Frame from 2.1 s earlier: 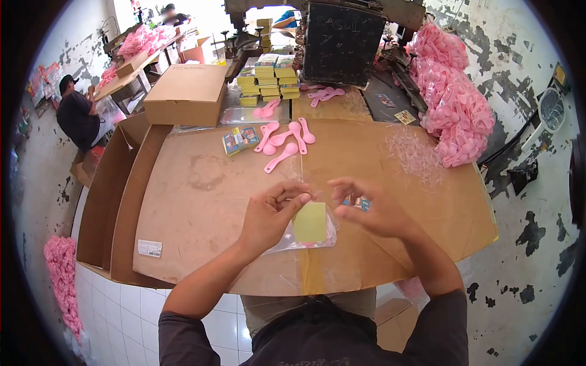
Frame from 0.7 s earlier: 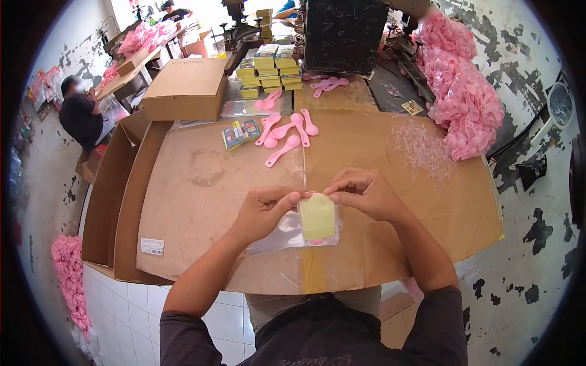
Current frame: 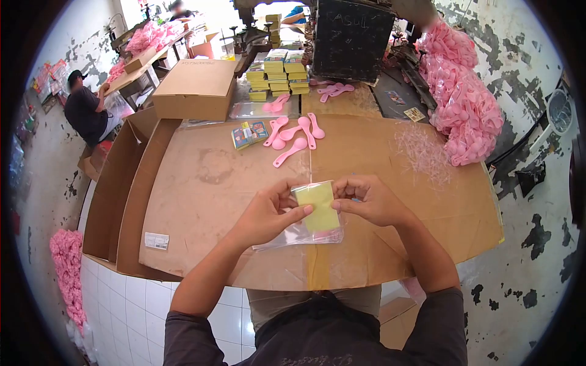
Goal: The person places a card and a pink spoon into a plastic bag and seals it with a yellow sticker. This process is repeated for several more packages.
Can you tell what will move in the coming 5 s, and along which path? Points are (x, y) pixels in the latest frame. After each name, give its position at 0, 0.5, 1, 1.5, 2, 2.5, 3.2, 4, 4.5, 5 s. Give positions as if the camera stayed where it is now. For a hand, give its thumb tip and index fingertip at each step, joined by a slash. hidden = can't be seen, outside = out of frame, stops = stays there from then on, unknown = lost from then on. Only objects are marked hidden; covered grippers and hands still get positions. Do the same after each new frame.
clear bag packed with card and spoon: (318, 210) (106, 163) hidden hidden hidden hidden hidden hidden hidden hidden
blue picture card with yellow back: hidden (362, 190) (364, 175) (331, 231) (350, 180) (333, 200) (300, 207) (299, 208) (306, 213) (306, 224)
clear plastic bag: hidden (296, 227) (301, 224) (298, 227) (295, 209) (299, 220) (296, 214) (295, 215) (299, 220) (302, 226)
pink plastic spoon: hidden hidden hidden hidden hidden hidden hidden hidden (345, 185) (317, 207)
pink plastic spoon: hidden hidden hidden hidden hidden hidden hidden (334, 158) (355, 156) (355, 156)
pink plastic spoon: hidden hidden hidden hidden hidden hidden hidden (308, 137) (324, 145) (324, 145)
pink plastic spoon: hidden hidden hidden hidden hidden hidden hidden (311, 150) (322, 156) (322, 156)
pink plastic spoon: (291, 151) (291, 151) (291, 151) (291, 151) (291, 151) (291, 151) (291, 151) (302, 162) (307, 166) (307, 166)
left hand: (309, 208)/(309, 191) (198, 175)/(199, 157) (314, 210)/(309, 202) (310, 205)/(306, 201) (307, 192)/(305, 176) (317, 211)/(319, 188) (305, 192)/(306, 183) (305, 193)/(307, 184) (311, 197)/(315, 189) (316, 207)/(319, 201)
right hand: (334, 205)/(326, 195) (373, 197)/(371, 179) (373, 181)/(373, 176) (346, 223)/(339, 220) (360, 179)/(358, 166) (344, 191)/(343, 181) (280, 117)/(278, 101) (319, 138)/(307, 133) (349, 182)/(339, 169) (334, 193)/(319, 179)

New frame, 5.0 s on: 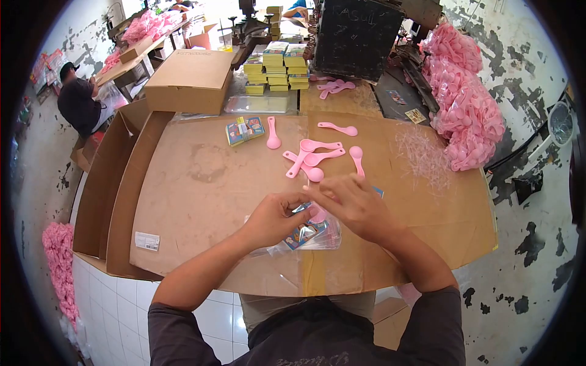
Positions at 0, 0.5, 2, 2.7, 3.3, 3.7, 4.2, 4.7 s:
blue picture card with yellow back: (303, 230) (313, 227) (316, 227) (318, 227) (312, 223) (317, 221) (323, 217) (326, 221)
clear plastic bag: (299, 231) (306, 228) (315, 220) (316, 225) (311, 219) (317, 219) (323, 216) (326, 222)
pink plastic spoon: (316, 213) (308, 219) hidden hidden hidden hidden (322, 243) (325, 247)
left hand: (314, 212)/(317, 205) (313, 205)/(321, 198) (313, 201)/(317, 178) (316, 213)/(317, 181) (308, 196)/(315, 172) (310, 192)/(318, 182) (308, 198)/(315, 189) (303, 201)/(315, 196)
right hand: (334, 199)/(319, 183) (342, 214)/(314, 181) (334, 187)/(333, 177) (330, 197)/(335, 186) (438, 155)/(436, 149) (352, 202)/(349, 183) (339, 197)/(333, 192) (347, 199)/(338, 195)

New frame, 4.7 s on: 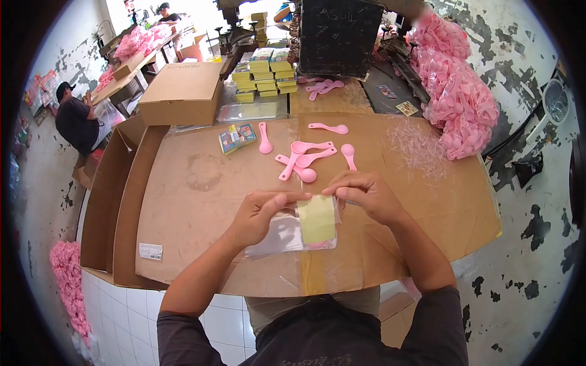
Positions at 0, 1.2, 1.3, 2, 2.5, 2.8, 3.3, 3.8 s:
blue picture card with yellow back: (317, 220) (129, 132) (107, 146) hidden hidden hidden hidden hidden
clear plastic bag: (317, 221) (133, 130) (107, 146) hidden hidden hidden hidden hidden
pink plastic spoon: (318, 245) (144, 117) (105, 144) hidden hidden hidden hidden hidden
blue picture card with yellow back: (350, 199) (350, 199) (350, 199) (354, 190) (336, 208) (335, 192) (321, 209) (292, 222)
left hand: (292, 202)/(304, 196) (136, 145)/(148, 130) (133, 149)/(145, 134) (299, 217)/(297, 202) (294, 203)/(293, 199) (299, 206)/(300, 198) (310, 222)/(312, 199) (301, 208)/(305, 195)
right hand: (336, 197)/(327, 193) (359, 181)/(358, 167) (362, 184)/(361, 170) (368, 193)/(369, 182) (339, 209)/(334, 199) (341, 193)/(338, 182) (324, 206)/(323, 194) (358, 176)/(348, 168)

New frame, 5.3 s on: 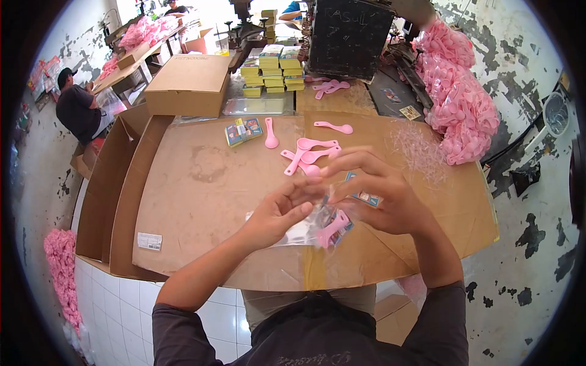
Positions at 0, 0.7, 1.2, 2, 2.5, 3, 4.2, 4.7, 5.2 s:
blue picture card with yellow back: (337, 229) (332, 215) (333, 218) (329, 223) (322, 226) (323, 227) (317, 211) (320, 211) (329, 209)
clear plastic bag: (328, 222) (326, 216) (327, 221) (325, 221) (320, 220) (321, 223) (316, 212) (319, 212) (327, 210)
pink plastic spoon: (332, 229) (329, 233) (332, 235) (335, 207) (329, 207) (331, 211) (325, 189) (328, 189) (334, 187)
left hand: (311, 204)/(320, 180) (325, 195)/(334, 190) (325, 198)/(337, 186) (321, 205)/(330, 183) (316, 202)/(320, 175) (323, 209)/(324, 182) (307, 185)/(314, 182) (308, 184)/(316, 182) (311, 192)/(314, 187)
right hand: (343, 211)/(335, 201) (345, 194)/(345, 184) (347, 180)/(346, 170) (347, 176)/(343, 163) (333, 187)/(331, 177) (353, 161)/(355, 154) (408, 151)/(402, 138) (353, 191)/(344, 178) (341, 188)/(335, 182)

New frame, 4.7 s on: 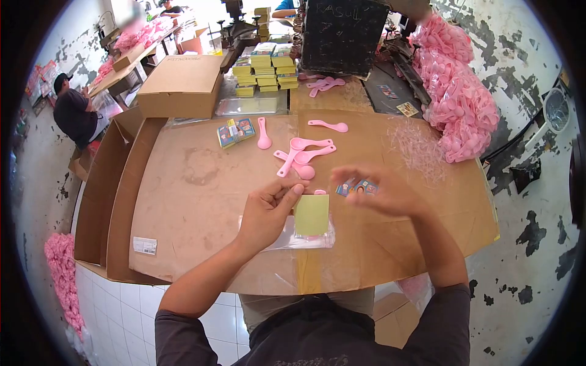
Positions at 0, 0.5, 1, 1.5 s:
pink plastic spoon: (320, 192) (326, 189) (325, 238) (324, 241)
left hand: (299, 187)/(308, 184) (303, 195)/(307, 189) stops
right hand: (346, 193)/(338, 180) (334, 190)/(328, 184) (340, 194)/(332, 193) (337, 198)/(329, 187)

